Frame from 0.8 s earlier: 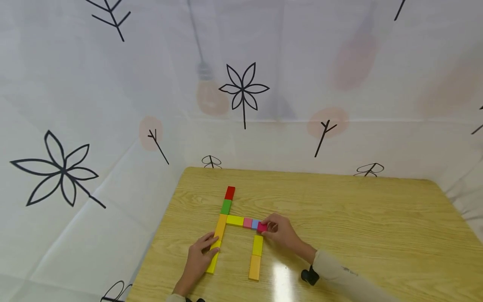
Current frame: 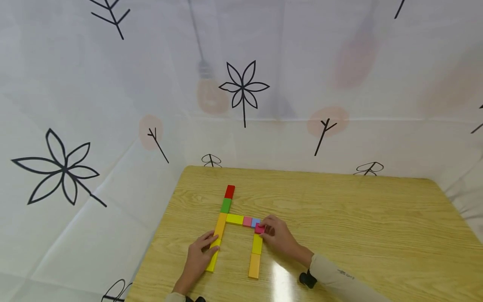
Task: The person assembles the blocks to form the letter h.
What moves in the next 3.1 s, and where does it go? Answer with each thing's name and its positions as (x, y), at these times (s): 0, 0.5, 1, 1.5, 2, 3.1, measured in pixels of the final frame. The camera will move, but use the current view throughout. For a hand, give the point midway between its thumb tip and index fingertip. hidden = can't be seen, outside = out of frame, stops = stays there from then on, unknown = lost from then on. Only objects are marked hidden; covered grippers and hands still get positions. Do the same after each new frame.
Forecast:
right hand: (265, 233) (264, 237) (259, 254) (259, 261) (257, 259) (257, 258)

